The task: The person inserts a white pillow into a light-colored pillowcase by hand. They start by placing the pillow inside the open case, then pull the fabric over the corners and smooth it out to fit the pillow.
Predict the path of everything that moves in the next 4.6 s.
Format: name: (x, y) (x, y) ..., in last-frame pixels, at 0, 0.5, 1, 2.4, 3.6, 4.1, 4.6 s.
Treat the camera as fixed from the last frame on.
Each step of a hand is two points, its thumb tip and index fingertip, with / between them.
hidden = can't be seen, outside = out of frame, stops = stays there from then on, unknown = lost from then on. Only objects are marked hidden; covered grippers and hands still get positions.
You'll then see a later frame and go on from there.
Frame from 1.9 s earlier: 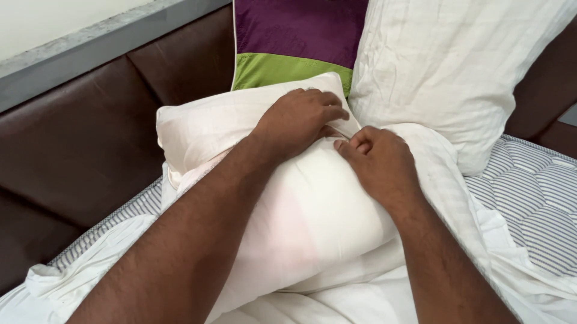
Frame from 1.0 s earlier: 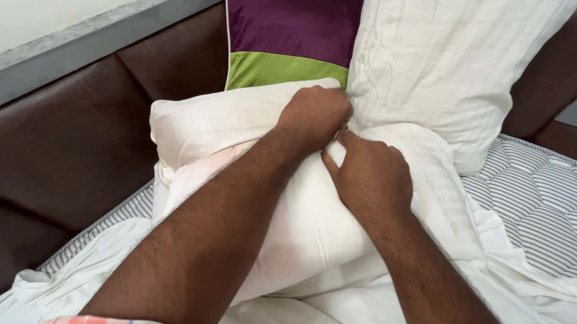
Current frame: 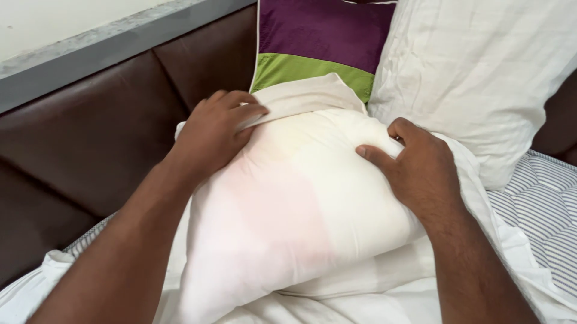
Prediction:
white pillow insert with pink and yellow patches: (293, 198) (288, 200) (302, 203) (341, 135) (332, 140) (329, 147) (327, 151)
cream satin pillowcase with purple and green front: (270, 103) (256, 115) (258, 115) (232, 143) (227, 147) (233, 158) (235, 161)
left hand: (252, 131)/(267, 116) (228, 158)/(210, 119) (236, 156)/(220, 127) (280, 177)/(221, 151) (221, 170)/(190, 149) (221, 191)/(210, 236) (162, 185)/(181, 194)
right hand: (358, 153)/(389, 142) (356, 153)/(387, 141) (369, 146)/(396, 138) (286, 204)/(281, 159) (282, 221)/(265, 182) (290, 216)/(268, 174) (297, 201)/(273, 178)

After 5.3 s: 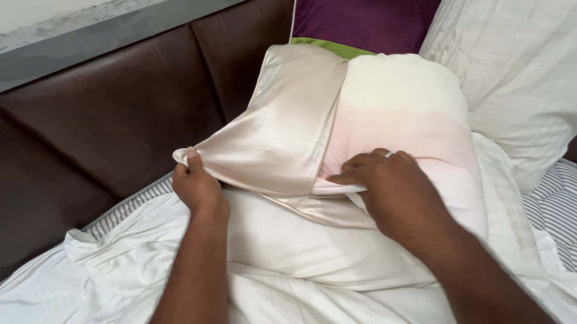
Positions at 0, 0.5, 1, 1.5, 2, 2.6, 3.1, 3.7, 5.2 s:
cream satin pillowcase with purple and green front: (284, 135) (272, 135) (273, 129) (277, 130) (278, 132) (275, 133) (274, 132) (273, 134) (279, 123)
left hand: (191, 150)/(205, 155) (195, 151)/(200, 165) (253, 142)/(249, 142) (248, 145)/(254, 142) (235, 153)/(246, 148) (226, 147)/(237, 147) (221, 145)/(234, 144) (224, 146)/(238, 148) (301, 158)/(287, 139)
right hand: (370, 193)/(329, 175) (377, 193)/(355, 191) (329, 195)/(323, 176) (327, 185)/(314, 141) (330, 173)/(314, 149) (327, 188)/(310, 163) (332, 195)/(309, 167) (336, 200)/(313, 169) (321, 203)/(312, 160)

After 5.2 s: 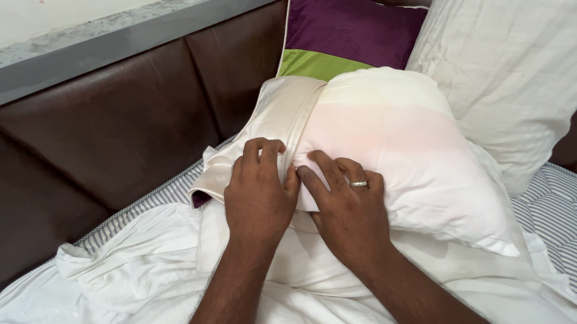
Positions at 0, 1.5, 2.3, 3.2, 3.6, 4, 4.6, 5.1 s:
white pillow insert with pink and yellow patches: (388, 151) (388, 145) (396, 150) (400, 150) (398, 150) (398, 151) (401, 152) (395, 153)
left hand: (293, 169)/(278, 150) (278, 168)/(264, 156) (312, 219)/(268, 162) (275, 192)/(267, 162) (268, 187)/(257, 168) (263, 188)/(257, 175) (268, 192)/(258, 174) (276, 152)/(258, 124)
right hand: (313, 213)/(303, 171) (342, 200)/(318, 159) (320, 210)/(301, 173) (331, 204)/(311, 181) (330, 208)/(313, 186) (329, 213)/(309, 194) (332, 223)/(315, 199) (303, 231)/(302, 192)

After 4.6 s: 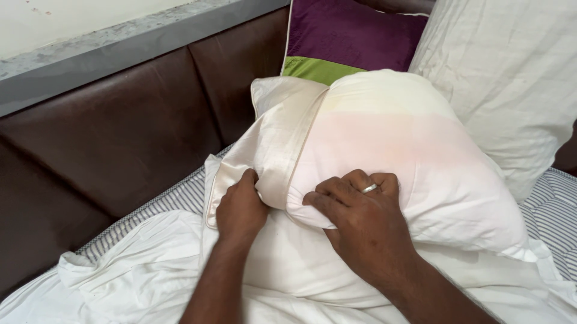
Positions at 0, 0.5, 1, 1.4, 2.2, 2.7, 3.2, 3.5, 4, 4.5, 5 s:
white pillow insert with pink and yellow patches: (395, 155) (389, 156) (393, 150) (401, 144) (399, 139) (371, 128) (344, 122) (336, 116) stops
cream satin pillowcase with purple and green front: (270, 146) (269, 148) (274, 146) (286, 164) (296, 171) (291, 197) (326, 214) (333, 208) (368, 210) (376, 222) (379, 222)
left hand: (263, 196)/(253, 178) (270, 156)/(252, 128) (283, 154)/(255, 154) (302, 191)/(279, 185) (285, 176)/(273, 147) (242, 192)/(255, 130) (270, 217)/(248, 132) (292, 230)/(244, 151) (359, 267)/(288, 189) (280, 186)/(281, 202) (303, 176)/(296, 194)
right hand: (327, 227)/(309, 203) (298, 235)/(297, 196) (298, 235)/(309, 161) (313, 200)/(327, 155) (311, 201)/(331, 152) (315, 221)/(317, 166) (354, 206)/(350, 171) (354, 174)/(346, 146) (319, 192)/(332, 157) (325, 199)/(329, 170) (314, 204)/(317, 177)

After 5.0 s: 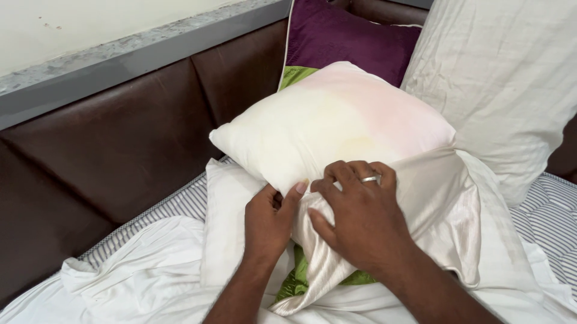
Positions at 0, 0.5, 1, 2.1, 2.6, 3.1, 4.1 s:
white pillow insert with pink and yellow patches: (334, 128) (332, 129) (335, 129) (336, 129) (339, 130) (345, 134) (347, 129)
cream satin pillowcase with purple and green front: (379, 229) (377, 230) (387, 228) (387, 229) (386, 233) (392, 235) (376, 228)
left hand: (304, 185)/(298, 202) (301, 180)/(296, 185) (296, 169)/(289, 183) (292, 171)/(287, 195) (290, 168)/(286, 190) (282, 165)/(275, 193) (347, 264)/(332, 187)
right hand: (315, 212)/(318, 186) (310, 222)/(312, 197) (312, 225)/(314, 208) (315, 260)/(322, 201) (313, 259)/(321, 209) (314, 255)/(318, 223) (356, 228)/(339, 186)

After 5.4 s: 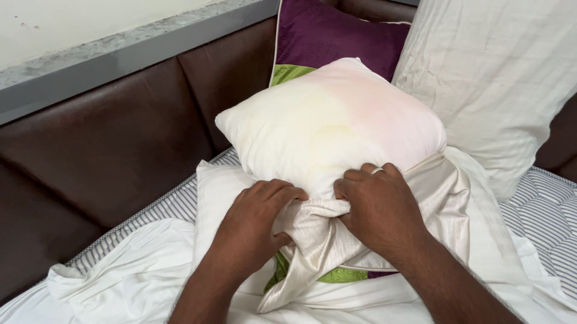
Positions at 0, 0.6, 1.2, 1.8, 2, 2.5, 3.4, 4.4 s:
cream satin pillowcase with purple and green front: (361, 225) (362, 224) (368, 221) (372, 219) (372, 219) (373, 218) (376, 220) (382, 217)
left hand: (291, 247)/(307, 194) (290, 234)/(294, 207) (290, 224)/(293, 203) (294, 219)/(294, 211) (297, 224)/(296, 210) (295, 236)/(299, 198) (307, 230)/(307, 209) (313, 221)/(307, 212)
right hand: (346, 214)/(340, 200) (339, 225)/(332, 194) (332, 242)/(321, 188) (323, 243)/(316, 194) (321, 238)/(318, 193) (318, 227)/(314, 196) (328, 223)/(322, 203) (329, 213)/(326, 203)

